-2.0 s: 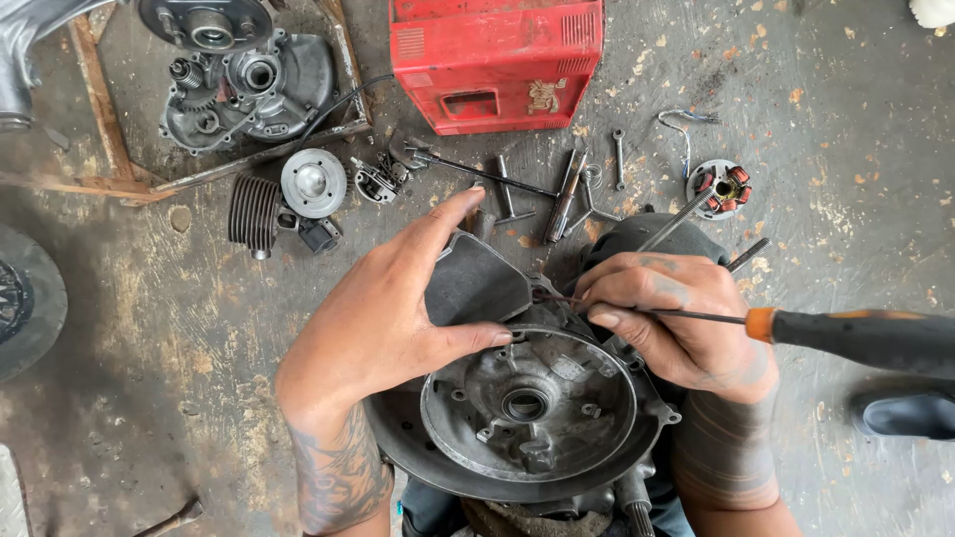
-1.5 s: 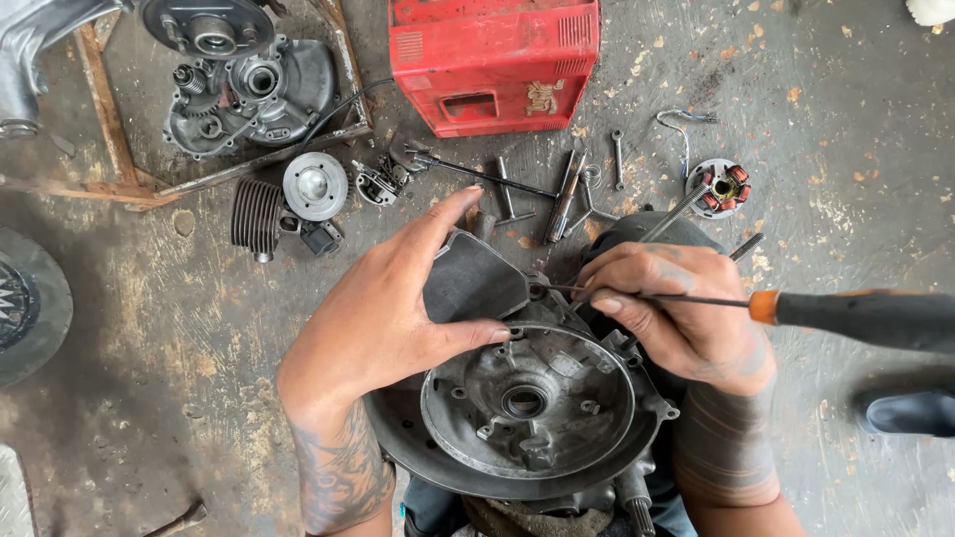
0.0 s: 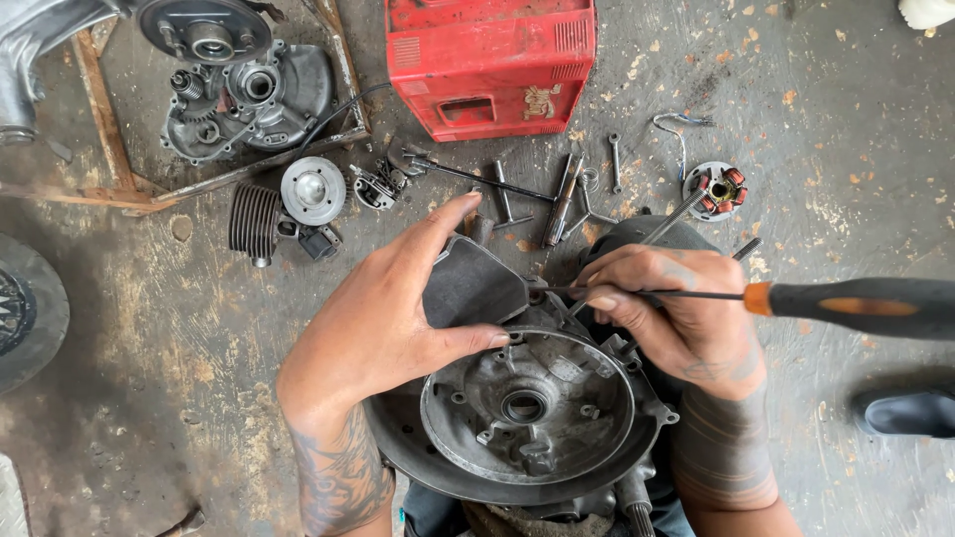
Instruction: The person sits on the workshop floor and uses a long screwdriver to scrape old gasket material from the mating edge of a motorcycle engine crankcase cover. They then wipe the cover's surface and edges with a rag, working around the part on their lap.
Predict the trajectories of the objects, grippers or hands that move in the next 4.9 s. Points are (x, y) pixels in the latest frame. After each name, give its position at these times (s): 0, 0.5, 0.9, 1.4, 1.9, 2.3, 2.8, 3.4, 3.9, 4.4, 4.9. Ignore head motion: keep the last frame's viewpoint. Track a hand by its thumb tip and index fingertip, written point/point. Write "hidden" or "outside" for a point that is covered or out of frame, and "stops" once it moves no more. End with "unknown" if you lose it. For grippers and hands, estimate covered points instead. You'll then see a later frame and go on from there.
long screwdriver with black and orange handle: (758, 298) (767, 291) (762, 293) (740, 298) (751, 295) (753, 297) (732, 306) (726, 317) (716, 313) (740, 306) (729, 326)
left hand: (497, 344)/(471, 195) (497, 344)/(471, 195) (496, 347)/(472, 195) (494, 343)/(472, 195) (496, 345)/(473, 198) (496, 345)/(473, 198) (498, 345)/(474, 198) (488, 343)/(474, 200) (464, 305)/(469, 196) stops
right hand: (593, 299)/(598, 291) (603, 290)/(600, 289) (601, 292)/(599, 288) (588, 298)/(588, 292) (596, 293)/(592, 289) (595, 296)/(595, 290) (586, 306)/(585, 303) (576, 324)/(577, 314) (575, 325)/(572, 311) (592, 319)/(598, 315) (584, 326)/(587, 322)

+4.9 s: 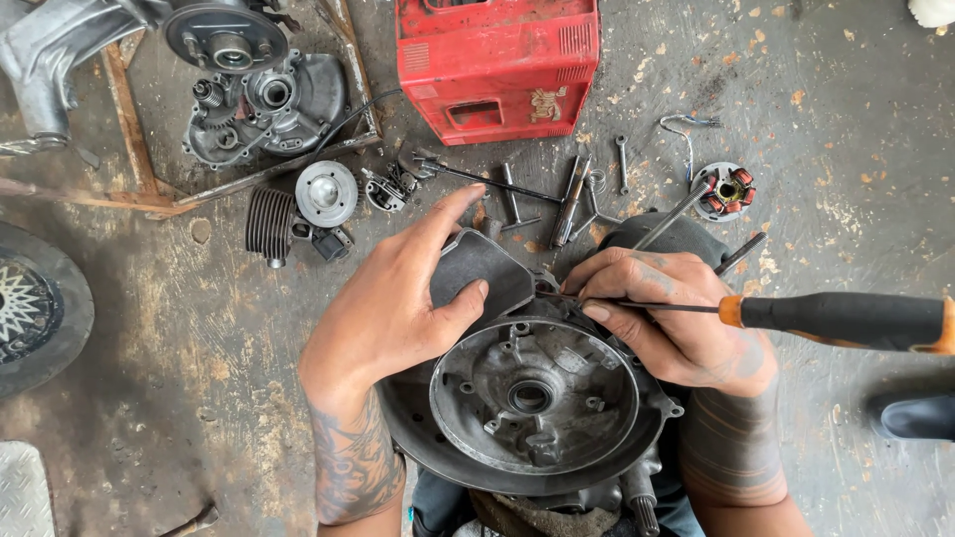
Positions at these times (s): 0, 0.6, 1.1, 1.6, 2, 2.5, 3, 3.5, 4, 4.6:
long screwdriver with black and orange handle: (731, 310) (734, 318) (727, 339) (716, 326) (715, 294) (742, 286) (712, 310) (734, 274) (696, 318) (719, 315)
left hand: (472, 294)/(474, 186) (471, 295)/(473, 188) (470, 296)/(477, 190) (466, 291)/(478, 185) (464, 286)/(476, 186) (461, 284)/(472, 181) stops
right hand: (588, 313)/(592, 308) (593, 317)/(595, 312) (594, 319)/(587, 314) (580, 320)/(578, 306) (585, 304)/(576, 291) (591, 307)/(580, 290) (575, 308)/(568, 297) (591, 296)/(584, 287) (570, 313)/(564, 308) (577, 314)/(573, 304)

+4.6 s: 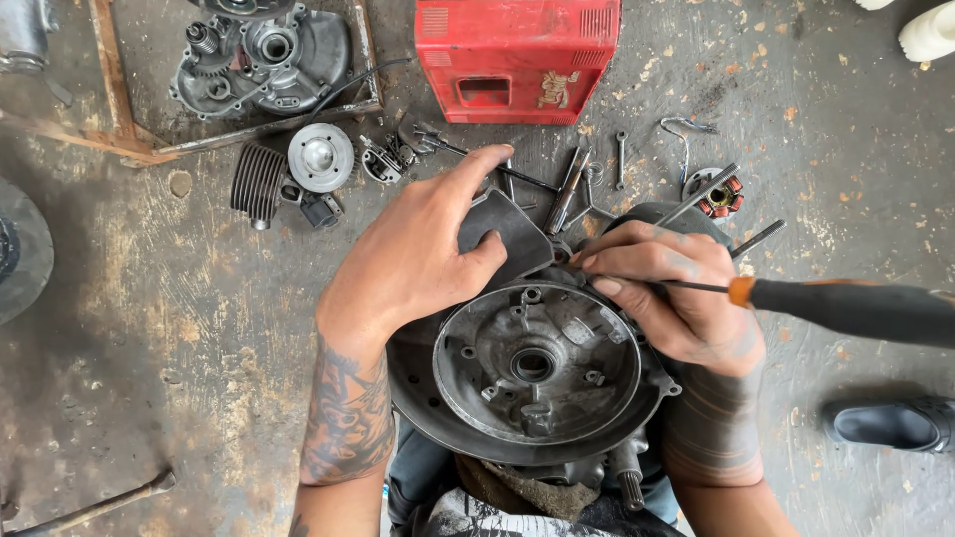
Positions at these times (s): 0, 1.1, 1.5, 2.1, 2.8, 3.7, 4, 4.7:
long screwdriver with black and orange handle: (742, 292) (757, 280) (818, 253) (782, 292) (736, 374) (818, 277) (819, 291) (796, 300)
grey metal crankcase cover with two long studs: (528, 351) (529, 350) (528, 350) (530, 352) (513, 367) (544, 342) stops
left hand: (483, 241)/(504, 149) (483, 241)/(504, 147) (482, 246)/(502, 146) (484, 248)/(503, 152) (481, 258)/(497, 162) (500, 259)/(517, 160) stops
right hand: (597, 286)/(596, 275) (604, 281)/(592, 271) (638, 273)/(640, 259) (612, 280)/(613, 266) (592, 312)/(588, 300) (645, 274)/(655, 254) (639, 282)/(655, 261) (630, 287)/(637, 270)

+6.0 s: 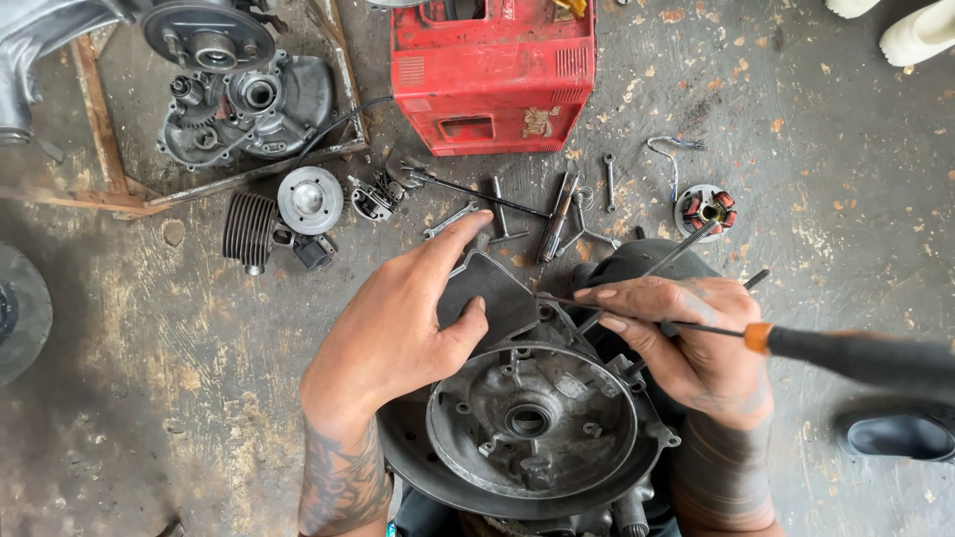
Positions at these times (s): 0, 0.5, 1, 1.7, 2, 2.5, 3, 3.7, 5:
long screwdriver with black and orange handle: (758, 337) (769, 327) (751, 350) (780, 356) (762, 364) (750, 364) (758, 358) (747, 359) (870, 260)
left hand: (472, 312)/(484, 214) (473, 312)/(486, 215) (473, 313)/(486, 215) (474, 313)/(487, 215) (474, 313)/(487, 215) (474, 315)/(484, 216) (473, 316)/(484, 218) (473, 316)/(487, 215) (428, 316)/(414, 259)
right hand: (602, 323)/(603, 308) (612, 321)/(618, 308) (605, 326)/(606, 318) (618, 336)/(622, 322) (609, 338)/(612, 324) (601, 332)/(604, 321) (604, 333)/(608, 319) (604, 331)/(602, 322) (803, 187)/(782, 167)

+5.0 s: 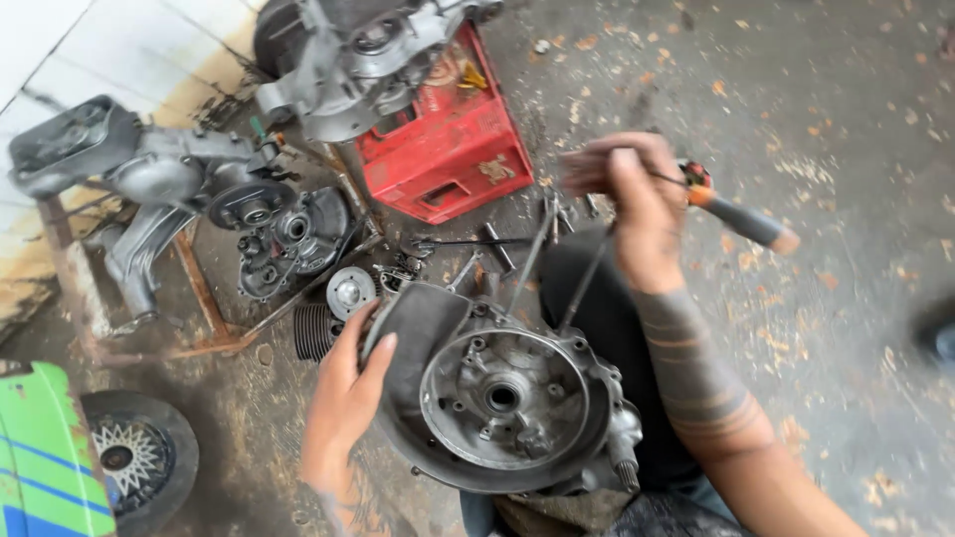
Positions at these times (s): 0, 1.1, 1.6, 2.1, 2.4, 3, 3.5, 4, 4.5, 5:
long screwdriver with black and orange handle: (700, 194) (625, 207) (547, 186) (369, 205) (363, 229) (512, 113) (588, 247) (559, 271) (564, 287) (560, 302)
grey metal crankcase cover with two long studs: (489, 388) (475, 417) (461, 432) (451, 433) (451, 433) (440, 429) (418, 432) (424, 421) (424, 419) (421, 413)
left hand: (389, 345)/(378, 306) (367, 490)/(362, 455) outside/(325, 499) outside (301, 437)/(357, 353) (359, 387)/(384, 295) (340, 408)/(371, 332) (341, 419)/(369, 338) (341, 423)/(367, 341) (339, 414)/(367, 337)
right hand: (620, 158)/(601, 148) (573, 207)/(536, 196) (481, 183)/(453, 213) (304, 256)/(312, 295) (312, 277)/(325, 314) (428, 125)/(396, 130) (515, 299)/(503, 296) (497, 322)/(491, 313) stops

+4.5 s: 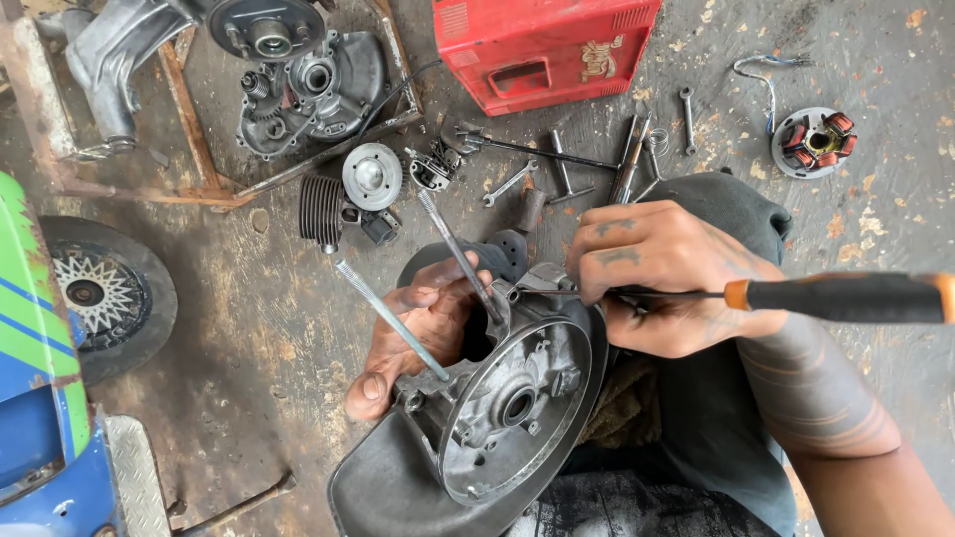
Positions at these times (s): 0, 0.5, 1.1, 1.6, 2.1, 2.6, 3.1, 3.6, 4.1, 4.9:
long screwdriver with black and orange handle: (737, 294) (724, 314) (723, 299) (737, 314) (722, 320) (720, 329) (728, 330) (720, 330) (715, 340) (739, 347)
left hand: (384, 388)/(431, 298) (386, 384)/(432, 295) (379, 386)/(427, 298) (381, 395)/(431, 300) (379, 393)/(429, 301) (381, 388)/(428, 298) (381, 388)/(431, 296) (379, 392)/(430, 298) (381, 392)/(431, 299) (377, 415)/(434, 305)
right hand: (614, 313)/(612, 305) (607, 318)/(605, 309) (596, 313)/(593, 311) (613, 316)/(618, 313) (602, 327)/(604, 323) (605, 323)/(609, 320) (609, 324)/(618, 321) (597, 330)/(606, 326) (592, 333)/(606, 332) (589, 309)/(608, 344)

